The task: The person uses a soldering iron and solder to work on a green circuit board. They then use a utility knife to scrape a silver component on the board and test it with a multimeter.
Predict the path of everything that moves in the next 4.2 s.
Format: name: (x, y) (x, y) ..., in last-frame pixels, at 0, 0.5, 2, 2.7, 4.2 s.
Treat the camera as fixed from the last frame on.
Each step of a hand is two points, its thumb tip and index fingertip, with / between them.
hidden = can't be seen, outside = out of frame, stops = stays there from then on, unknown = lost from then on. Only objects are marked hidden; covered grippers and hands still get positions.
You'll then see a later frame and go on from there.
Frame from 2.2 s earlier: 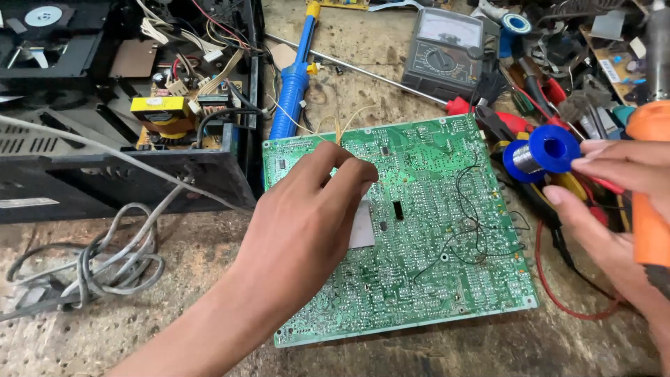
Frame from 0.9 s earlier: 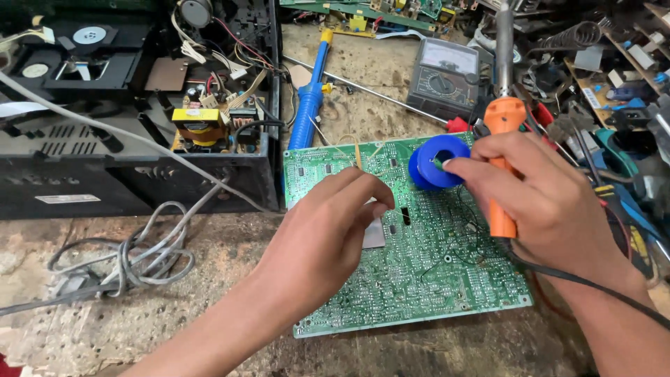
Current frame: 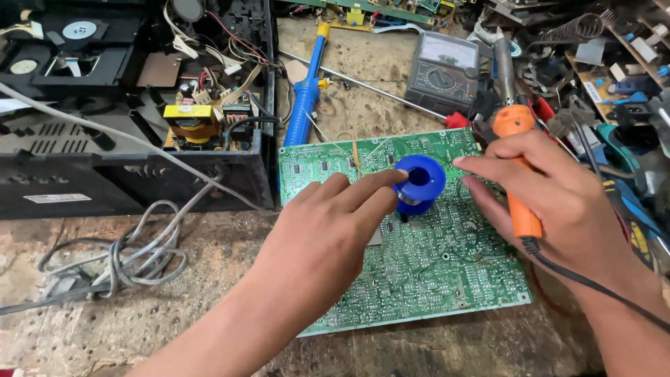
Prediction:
orange-handled soldering iron: (513, 124) (491, 107) (522, 157) (549, 159) (530, 127)
blue spool of solder: (418, 184) (422, 180) (458, 254) (448, 251) (435, 221)
left hand: (331, 227)/(383, 208) (368, 195)/(374, 199) (450, 304)/(454, 244) (442, 296)/(459, 242) (441, 255)/(405, 207)
right hand: (472, 190)/(459, 158) (447, 174)/(451, 163) (512, 248)/(484, 207) (496, 255)/(501, 206) (489, 164)/(488, 154)

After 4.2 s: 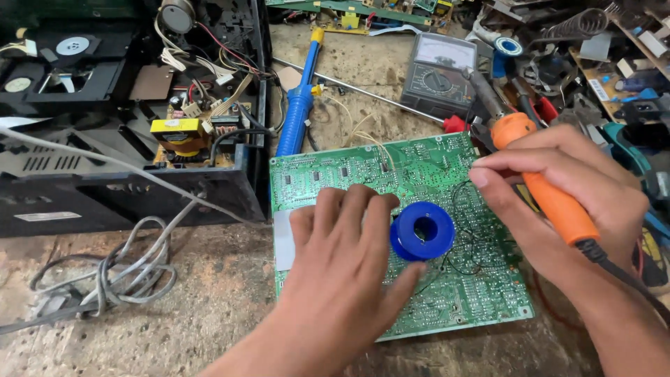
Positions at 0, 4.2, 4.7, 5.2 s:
orange-handled soldering iron: (515, 133) hidden hidden (627, 244)
thin cream-colored wire: (366, 136) (408, 151) (410, 153) (414, 157)
left hand: (429, 268)/(391, 218) (394, 157)/(402, 156) (395, 161)/(401, 158) (397, 164)/(405, 162)

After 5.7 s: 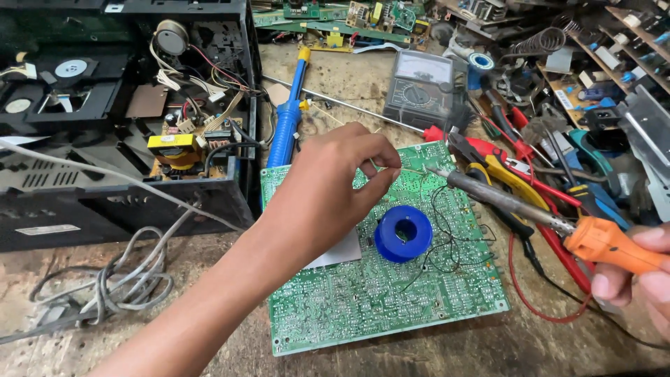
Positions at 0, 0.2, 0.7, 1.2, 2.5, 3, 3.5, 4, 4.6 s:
right hand: (662, 276)/(635, 233) outside/(636, 234) (641, 272)/(634, 239) (644, 274)/(633, 239) (655, 276)/(636, 238) (646, 274)/(632, 238) (654, 276)/(635, 237) (663, 275)/(642, 236) (651, 267)/(633, 230)

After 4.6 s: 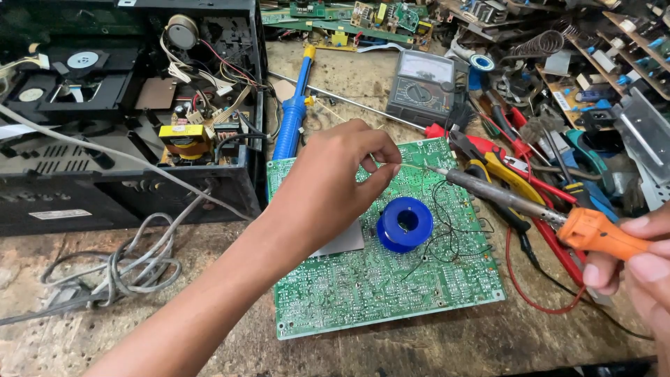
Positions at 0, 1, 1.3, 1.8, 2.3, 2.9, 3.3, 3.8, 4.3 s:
orange-handled soldering iron: (583, 229) (520, 182) (453, 175) (568, 153) outside (451, 278) (434, 265) (426, 262) (425, 259)
blue spool of solder: (404, 224) (404, 224) (401, 223) (509, 185) (498, 205) stops
thin cream-colored wire: (406, 164) (373, 170) (347, 153) (342, 159) (345, 166) (337, 159) (340, 161) stops
left hand: (394, 172)/(397, 170) (365, 176)/(366, 175) (341, 195)/(343, 194) (341, 199)/(339, 196) (344, 202)/(341, 196) (339, 200)/(335, 198) (336, 201)/(335, 195) stops
right hand: (643, 258)/(627, 223) (467, 251)/(477, 215) (414, 241)/(406, 218) (511, 207)/(520, 182) outside/(657, 191) (468, 309)/(477, 310) (455, 288)/(459, 295) (444, 284)/(454, 289) (446, 278)/(454, 282)

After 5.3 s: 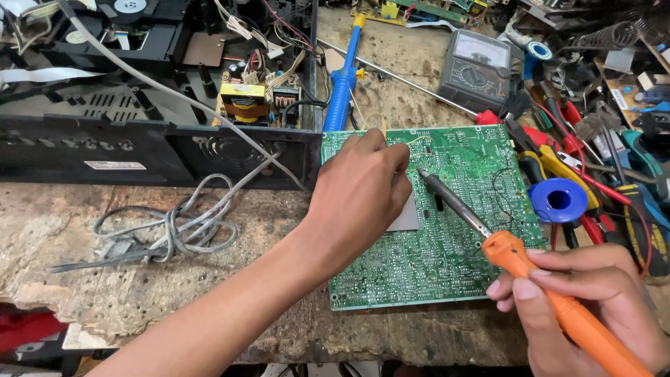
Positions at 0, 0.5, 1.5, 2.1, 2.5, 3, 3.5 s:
orange-handled soldering iron: (504, 250) (503, 251) (545, 266) (615, 262) (615, 261) (618, 260) (667, 267)
right hand: (526, 271)/(533, 273) (528, 275)/(535, 277) (524, 283)/(533, 289) (597, 279)/(608, 287) (605, 275)/(612, 284) (610, 277)/(611, 283) (633, 284)/(638, 285)

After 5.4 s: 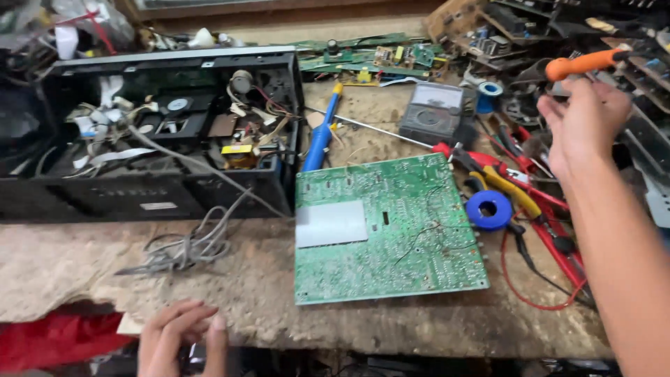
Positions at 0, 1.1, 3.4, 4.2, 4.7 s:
red utility knife: (556, 246) (556, 246) (556, 246) (556, 246) (594, 289)
left hand: (220, 314)/(216, 310) (291, 282)/(283, 241) (319, 264)/(284, 232) (314, 269)/(285, 244) (313, 271)/(285, 242)

